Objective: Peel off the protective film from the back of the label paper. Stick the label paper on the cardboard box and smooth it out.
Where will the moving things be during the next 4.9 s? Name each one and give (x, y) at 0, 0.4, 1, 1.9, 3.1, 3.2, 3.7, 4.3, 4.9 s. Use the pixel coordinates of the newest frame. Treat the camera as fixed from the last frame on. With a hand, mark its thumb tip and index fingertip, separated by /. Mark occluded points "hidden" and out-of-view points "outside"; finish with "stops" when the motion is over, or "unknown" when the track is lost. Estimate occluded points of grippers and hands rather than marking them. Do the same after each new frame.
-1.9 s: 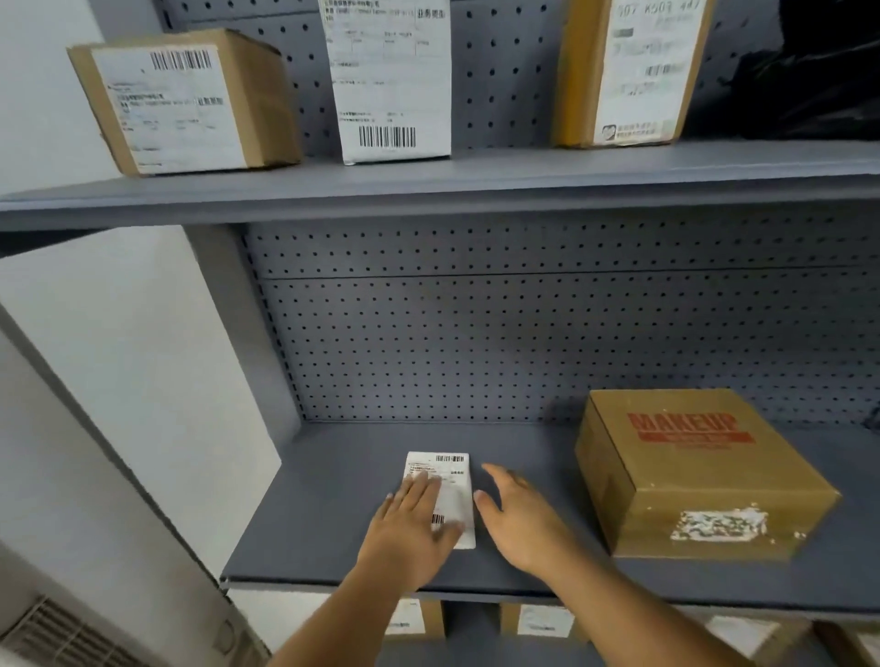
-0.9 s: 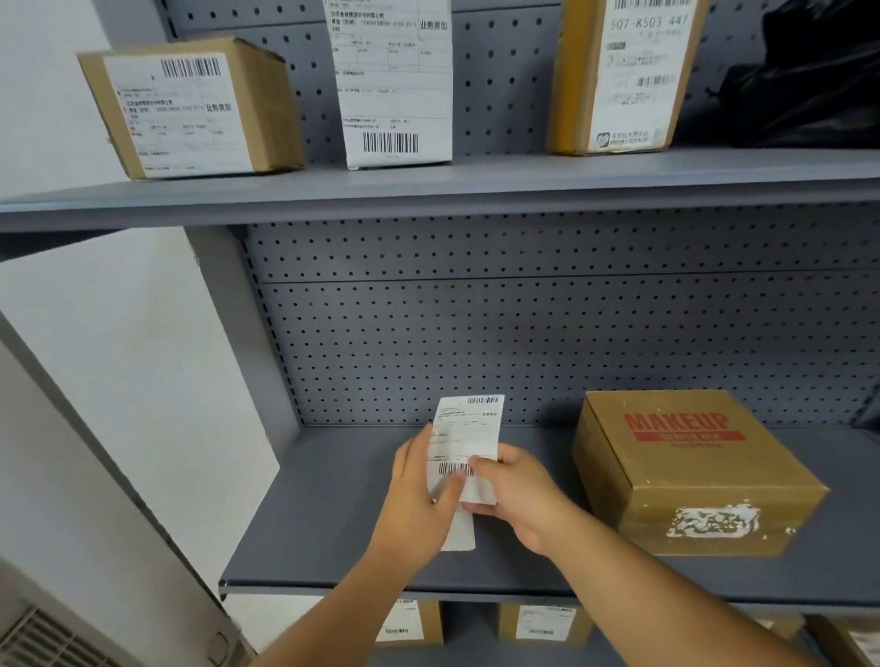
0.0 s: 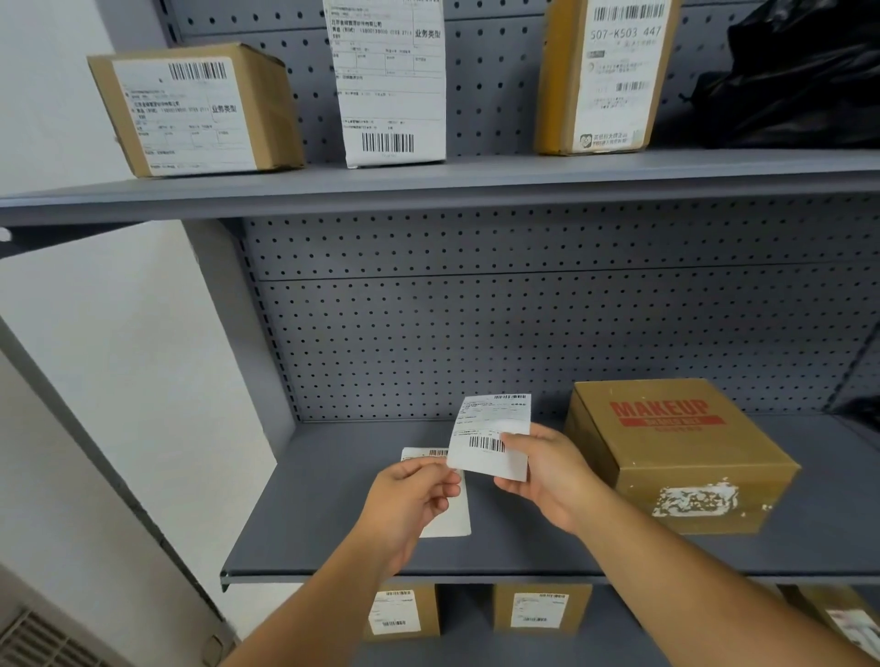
white printed shipping label: (490, 435) (484, 435) (470, 480) (476, 487) (537, 403) (552, 397) (596, 356) (606, 371) (641, 353)
translucent white backing film: hidden hidden hidden hidden (484, 435) (483, 438) (465, 478) (489, 475) (489, 475)
left hand: (446, 471)/(455, 469) (449, 465)/(463, 469) (454, 463)/(473, 469) (455, 461)/(470, 464) (433, 462)/(443, 469) (427, 468)/(438, 476) (419, 470)/(420, 486) (500, 427)/(508, 433) (610, 359)/(616, 352)
right hand: (500, 438)/(496, 424) (497, 444)/(497, 444) (467, 463)/(462, 454) (468, 458)/(464, 453) (578, 360)/(569, 370) (598, 347)/(588, 357) (667, 317)/(656, 326) (672, 336)/(659, 341) (655, 408)/(645, 400)

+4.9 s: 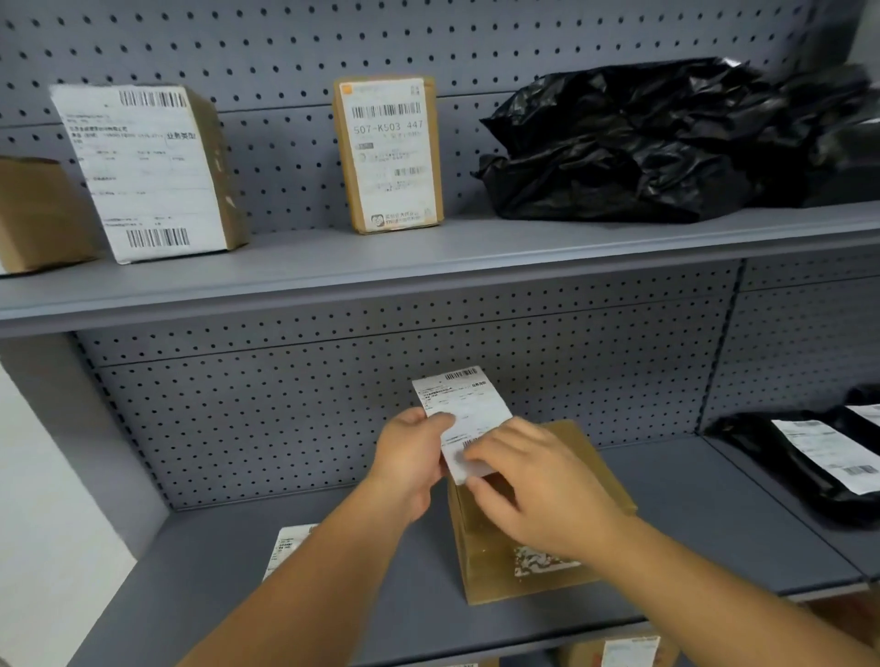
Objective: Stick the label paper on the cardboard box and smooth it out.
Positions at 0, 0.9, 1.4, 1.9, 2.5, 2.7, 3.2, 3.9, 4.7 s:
white printed shipping label: (465, 417) (549, 410) (537, 445) (529, 463) stops
left hand: (449, 421)/(458, 412) (470, 440)/(470, 429) (485, 458)/(465, 435) (484, 458)/(463, 433) (483, 459)/(465, 434) (486, 459)/(466, 434) (481, 454)/(464, 423) (520, 457)/(500, 427) (524, 468)/(512, 441)
right hand: (472, 476)/(468, 466) (584, 402)/(580, 409) (571, 439)/(568, 444) (560, 450)/(560, 457) (561, 454)/(565, 463) (566, 452)/(574, 455) (544, 433)/(538, 427) (542, 437)/(528, 428) (537, 458)/(520, 447)

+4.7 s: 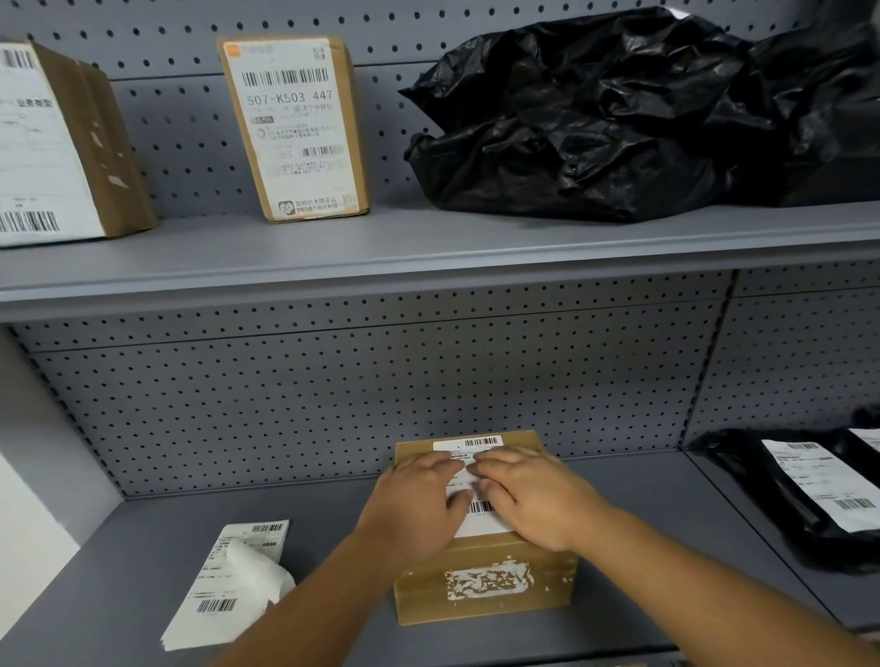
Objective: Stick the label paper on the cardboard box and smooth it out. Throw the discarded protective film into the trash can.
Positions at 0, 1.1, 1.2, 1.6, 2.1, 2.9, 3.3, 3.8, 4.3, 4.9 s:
white printed shipping label: (473, 483) (475, 481) (475, 483) (473, 478) (475, 481) (475, 480) (474, 480) (471, 462) (482, 478) (482, 478)
translucent white backing film: (260, 569) (260, 569) (260, 569) (260, 569) (260, 569) (260, 569) (260, 569) (260, 569) (245, 576) (282, 556)
left hand: (466, 485)/(462, 451) (465, 511)/(457, 466) (456, 510)/(448, 469) (474, 532)/(470, 478) (454, 553)/(458, 495) (451, 565)/(468, 524) (439, 560)/(450, 519) (381, 564)/(370, 503) (163, 632)/(150, 589) outside/(45, 649)
right hand: (480, 475)/(468, 460) (495, 499)/(485, 476) (505, 498)/(496, 474) (494, 516)/(480, 487) (519, 525)/(499, 500) (521, 558)/(496, 522) (543, 552)/(519, 520) (427, 539)/(412, 499) (229, 590)/(238, 539) (277, 570)/(266, 563)

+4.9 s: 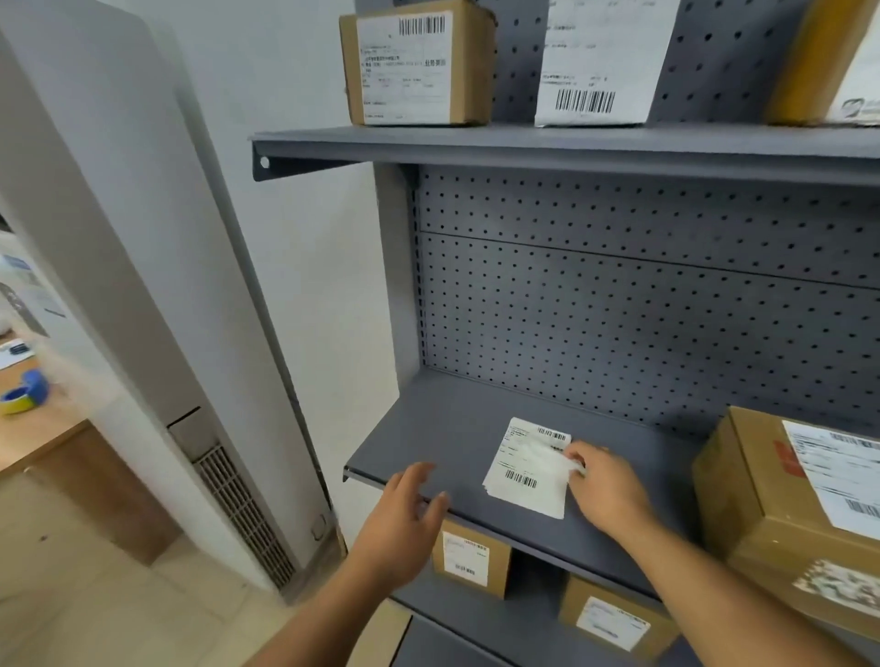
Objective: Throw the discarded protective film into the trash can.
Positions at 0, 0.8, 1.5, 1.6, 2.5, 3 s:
translucent white backing film: (555, 462) (476, 464) (388, 536) (377, 556) outside outside
left hand: (449, 487)/(435, 454) (486, 498)/(477, 448) (380, 533)/(392, 541) (368, 574)/(381, 566) outside outside
right hand: (582, 474)/(568, 464) (474, 487)/(471, 471) (395, 533)/(395, 530) (382, 554)/(379, 551) outside outside

